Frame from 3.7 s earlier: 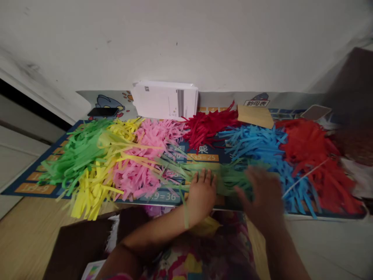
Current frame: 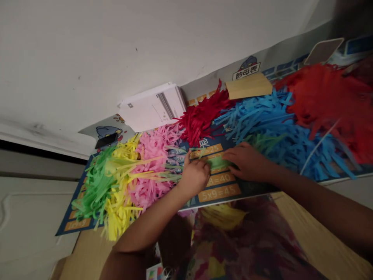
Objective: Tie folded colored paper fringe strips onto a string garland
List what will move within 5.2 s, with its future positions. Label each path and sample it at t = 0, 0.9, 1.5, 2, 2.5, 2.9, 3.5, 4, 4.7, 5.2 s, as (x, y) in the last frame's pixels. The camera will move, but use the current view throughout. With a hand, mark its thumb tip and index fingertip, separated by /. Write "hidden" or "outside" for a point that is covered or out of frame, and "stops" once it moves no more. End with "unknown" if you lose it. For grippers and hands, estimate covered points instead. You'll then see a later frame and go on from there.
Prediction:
green paper fringe strip: (217, 163) (215, 162) (216, 160) (216, 161) (216, 162) (214, 161) (212, 162) (215, 163) (213, 160) (234, 212)
left hand: (209, 168)/(208, 170) (203, 161)/(201, 166) (212, 164)/(208, 165) (201, 166)/(201, 167) (201, 164)/(200, 167) (207, 167)/(209, 166) (205, 165)/(205, 167) (204, 168)/(202, 170) (212, 166)/(211, 166) (216, 195)/(220, 193)
right hand: (228, 164)/(224, 161) (226, 155)/(233, 158) (221, 158)/(223, 158) (230, 156)/(232, 159) (229, 155)/(232, 158) (223, 159)/(225, 162) (221, 159)/(222, 163) (226, 157)/(228, 158) (215, 160)/(219, 165) (220, 197)/(226, 197)

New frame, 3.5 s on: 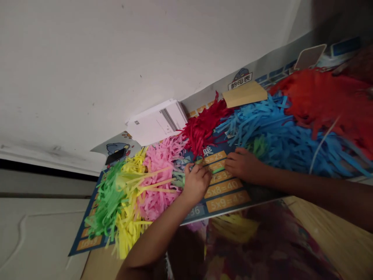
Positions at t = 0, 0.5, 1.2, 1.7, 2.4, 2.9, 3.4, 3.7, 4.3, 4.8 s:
green paper fringe strip: (218, 170) (222, 171) (219, 168) (242, 220) (223, 215) (215, 217) (218, 222) (219, 223) (216, 221) (222, 200)
left hand: (211, 174)/(211, 176) (210, 177)/(209, 179) (219, 174)/(218, 175) (222, 203)/(226, 201) (209, 190)/(213, 191) (200, 182)/(204, 190) (213, 190)/(215, 197) (216, 190)/(219, 197) (213, 183)/(216, 182) (226, 193)/(230, 192)
right hand: (227, 167)/(228, 171) (232, 165)/(234, 166) (221, 168)/(226, 173) (227, 205)/(233, 205) (227, 166)/(227, 169) (238, 135)/(238, 137) (236, 124)/(235, 122) (230, 129)/(227, 129) (222, 168)/(222, 169) (233, 190)/(237, 189)

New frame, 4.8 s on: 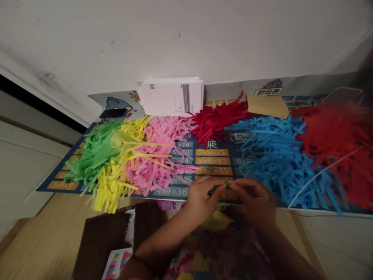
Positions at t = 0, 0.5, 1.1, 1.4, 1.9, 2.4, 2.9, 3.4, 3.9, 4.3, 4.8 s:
green paper fringe strip: (217, 189) (217, 191) (221, 196) (244, 196) (249, 196) (251, 190) (246, 204) (247, 208) (244, 216) (234, 211) (219, 234)
white string: (321, 173) (321, 173) (321, 173) (321, 173) (321, 173) (321, 173) (321, 173) (321, 173) (312, 169) (326, 178) (256, 197)
left hand: (224, 185)/(228, 185) (230, 193)/(227, 185) (235, 198)/(234, 196) (242, 200)/(244, 196) (246, 200)/(254, 198) (245, 193)/(254, 193) (248, 184)/(252, 187) (257, 191)/(253, 190) (253, 193)/(255, 198) (246, 180)/(240, 188) (247, 210)/(235, 214)
right hand: (231, 184)/(234, 185) (229, 190)/(229, 188) (238, 193)/(240, 196) (246, 195)/(246, 197) (253, 196)/(253, 199) (253, 193)/(252, 195) (253, 188)/(251, 184) (254, 187)/(251, 188) (363, 143)/(366, 154) outside (300, 171)/(294, 176)

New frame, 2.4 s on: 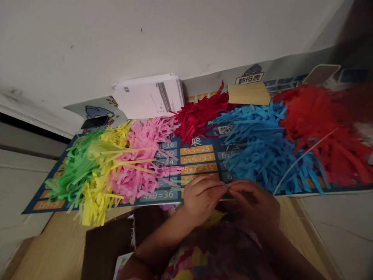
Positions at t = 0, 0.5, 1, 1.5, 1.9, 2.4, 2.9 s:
green paper fringe strip: (228, 187) (224, 203) (225, 207) (222, 215) (211, 212) (199, 236) (195, 216)
white string: (301, 157) (301, 157) (301, 157) (294, 155) (303, 164) (234, 191) (222, 188)
left hand: (222, 192)/(229, 191) (226, 181)/(229, 184) (235, 188)/(231, 187) (231, 191)/(233, 195) (221, 179)/(218, 187) (224, 210)/(217, 213) (197, 194)/(196, 191)
right hand: (232, 190)/(230, 192) (230, 185)/(229, 182) (234, 183)/(230, 184) (339, 124)/(343, 134) (366, 126)/(350, 137) (270, 164)/(267, 169) (228, 196)/(228, 200)

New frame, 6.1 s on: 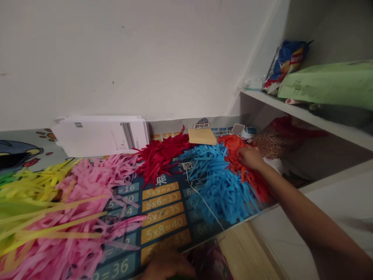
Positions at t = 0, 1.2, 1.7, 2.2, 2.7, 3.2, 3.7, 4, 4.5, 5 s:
green paper fringe strip: hidden hidden hidden (183, 273) (185, 277) (182, 271) (178, 279) outside outside outside
orange paper fringe strip: hidden hidden hidden hidden (238, 148) (244, 152) (255, 142) (260, 128) (201, 114) (143, 223)
white string: (207, 206) hidden hidden (208, 207) (208, 206) (207, 206) (214, 218) stops

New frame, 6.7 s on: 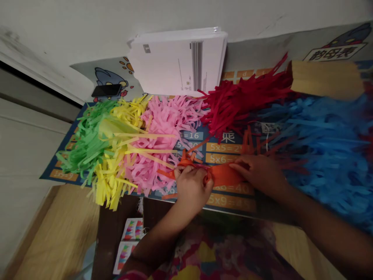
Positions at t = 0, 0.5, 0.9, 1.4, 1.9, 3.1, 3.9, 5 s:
left hand: (208, 174)/(205, 182) (216, 183)/(219, 180) (216, 184)/(215, 181) (208, 176)/(208, 179) (210, 178)/(210, 177) (218, 177)/(217, 172) (207, 169)/(203, 171) (217, 170)/(215, 170)
right hand: (231, 163)/(235, 166) (239, 173)/(238, 176) (240, 179)/(236, 174) (237, 173)/(239, 172) (240, 174)/(238, 176) (230, 169)/(233, 170) (237, 168)/(241, 168) (228, 167)/(231, 166)

